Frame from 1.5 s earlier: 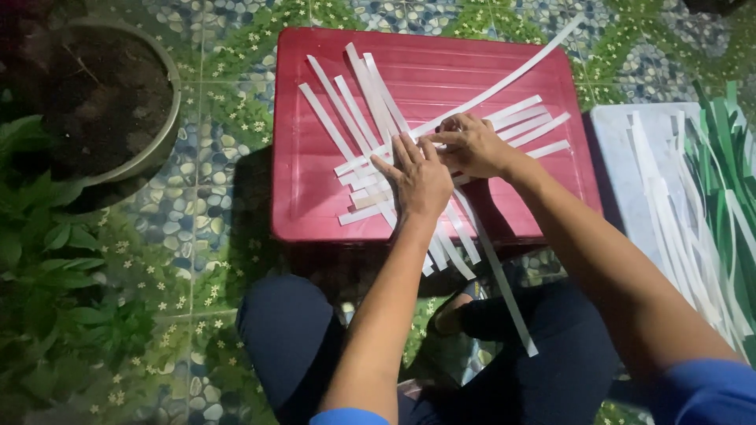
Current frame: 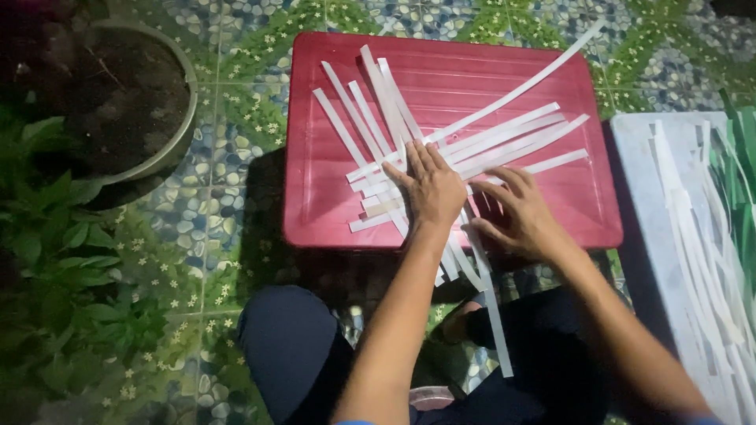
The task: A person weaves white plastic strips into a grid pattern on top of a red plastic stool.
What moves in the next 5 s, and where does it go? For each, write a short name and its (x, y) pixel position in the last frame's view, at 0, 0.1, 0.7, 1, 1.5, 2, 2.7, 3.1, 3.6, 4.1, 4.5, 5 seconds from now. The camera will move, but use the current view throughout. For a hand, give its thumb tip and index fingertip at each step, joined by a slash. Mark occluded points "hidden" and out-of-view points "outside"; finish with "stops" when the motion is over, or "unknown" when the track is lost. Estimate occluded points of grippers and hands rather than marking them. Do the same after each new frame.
white plastic strip: (484, 269) (484, 269) (496, 262) (495, 220) (475, 196) (458, 171) (445, 154) (436, 152) stops
left hand: (448, 172)/(429, 145) (447, 172)/(428, 146) (444, 174)/(427, 144) (444, 176)/(426, 147) (435, 174)/(428, 146) (437, 173)/(436, 142) (446, 169)/(439, 142) (447, 164)/(433, 140) (444, 164)/(426, 136) (439, 163)/(426, 134) (441, 162)/(413, 136) (443, 163)/(416, 142)
right hand: (474, 224)/(475, 186) (484, 227)/(489, 206) (498, 271)/(495, 274) (505, 256)/(505, 256) (477, 224)/(480, 223) (466, 195)/(466, 191) (466, 207)/(462, 196) (467, 206)/(459, 196) (450, 143)/(444, 122) (438, 145)/(431, 131) (429, 155)/(429, 133) (441, 142)/(435, 133)

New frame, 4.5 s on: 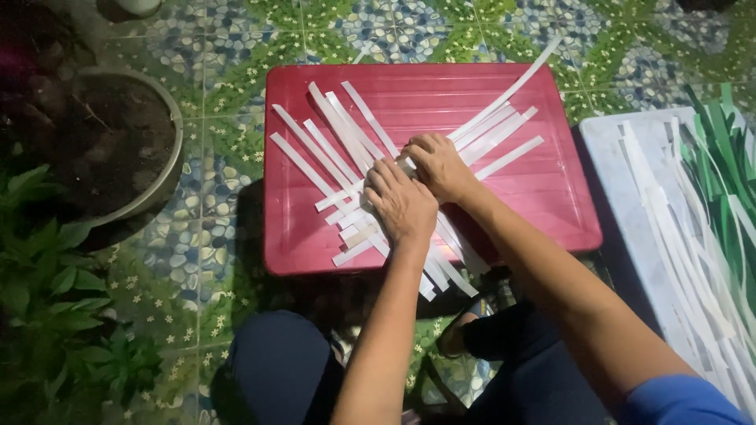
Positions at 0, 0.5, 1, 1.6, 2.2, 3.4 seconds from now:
right hand: (404, 175)/(402, 154) (415, 161)/(408, 153) (414, 158)/(416, 154) (413, 160)/(414, 157) (414, 159)/(414, 156) (437, 164)/(429, 151)

